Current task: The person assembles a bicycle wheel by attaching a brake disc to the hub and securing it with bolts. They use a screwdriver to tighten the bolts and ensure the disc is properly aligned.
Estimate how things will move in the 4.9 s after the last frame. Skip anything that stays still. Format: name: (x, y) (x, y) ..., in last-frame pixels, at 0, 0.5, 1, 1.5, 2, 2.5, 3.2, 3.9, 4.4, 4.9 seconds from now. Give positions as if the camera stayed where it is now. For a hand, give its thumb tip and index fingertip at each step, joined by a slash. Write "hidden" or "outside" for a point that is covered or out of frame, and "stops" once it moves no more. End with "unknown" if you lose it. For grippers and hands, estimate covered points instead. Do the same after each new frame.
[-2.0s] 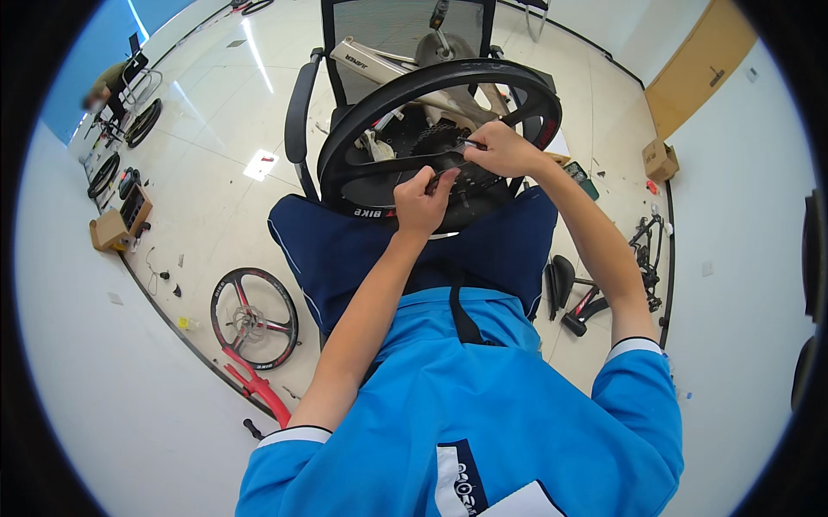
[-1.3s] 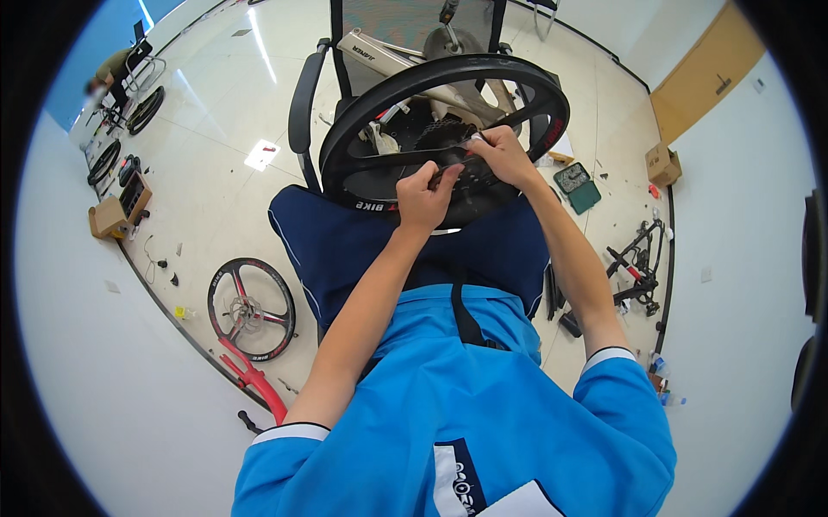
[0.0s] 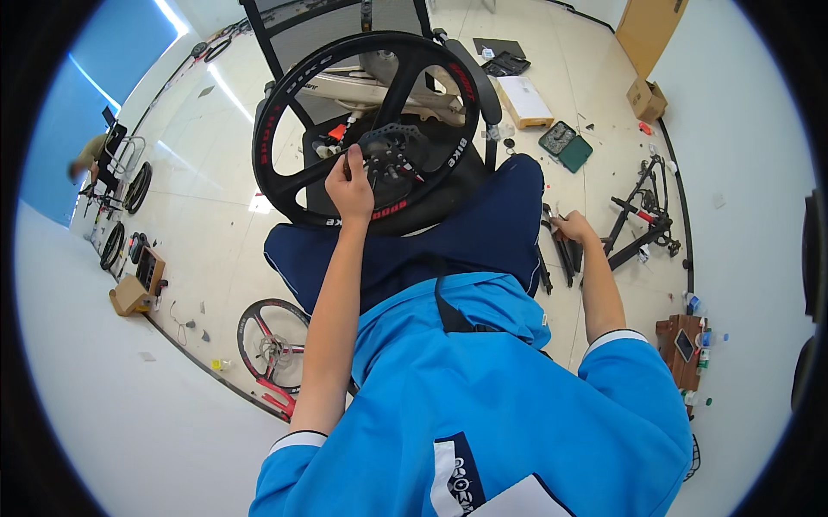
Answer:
left hand: (353, 146)/(364, 168) (352, 147)/(362, 169) (351, 149)/(362, 173) (360, 153)/(368, 174) (362, 153)/(368, 177) (351, 156)/(364, 175) (352, 157)/(365, 175) (357, 165)/(366, 186) (359, 164)/(368, 186) (338, 141)/(350, 161)
right hand: (552, 221)/(559, 234) (529, 177)/(534, 178) (465, 129)/(472, 129) (465, 133)/(469, 131) (466, 131)/(469, 130) (463, 135)/(466, 130) (463, 132)/(469, 133) (467, 138)/(473, 138) (468, 134)/(473, 135) (461, 135)/(468, 135)

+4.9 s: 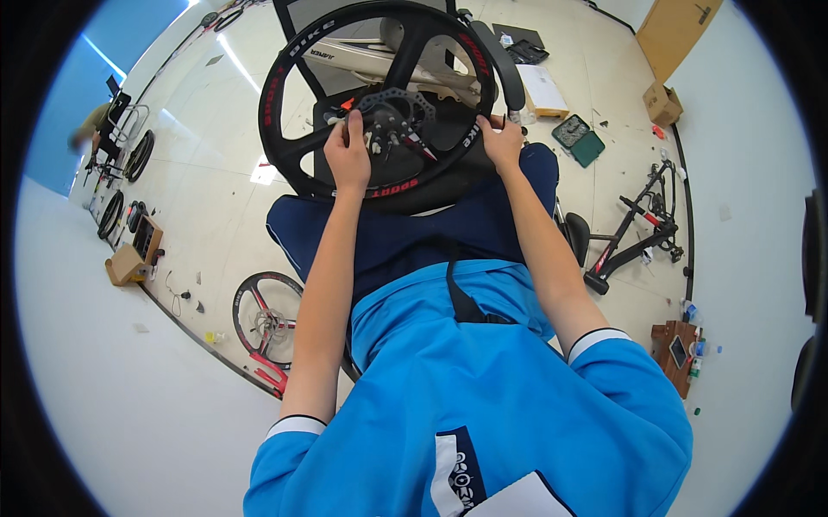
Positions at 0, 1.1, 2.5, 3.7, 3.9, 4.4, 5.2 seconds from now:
black three-spoke bicycle wheel with brake disc: (383, 111) (403, 107) (413, 113) stops
left hand: (355, 113)/(365, 134) (332, 146)/(329, 146) (354, 190)/(358, 187) stops
right hand: (480, 118)/(486, 119) (495, 135)/(496, 137) (357, 178)/(350, 171) (357, 181)/(349, 173) (359, 183)/(350, 174) (350, 175)/(347, 169) (358, 179)/(355, 174)

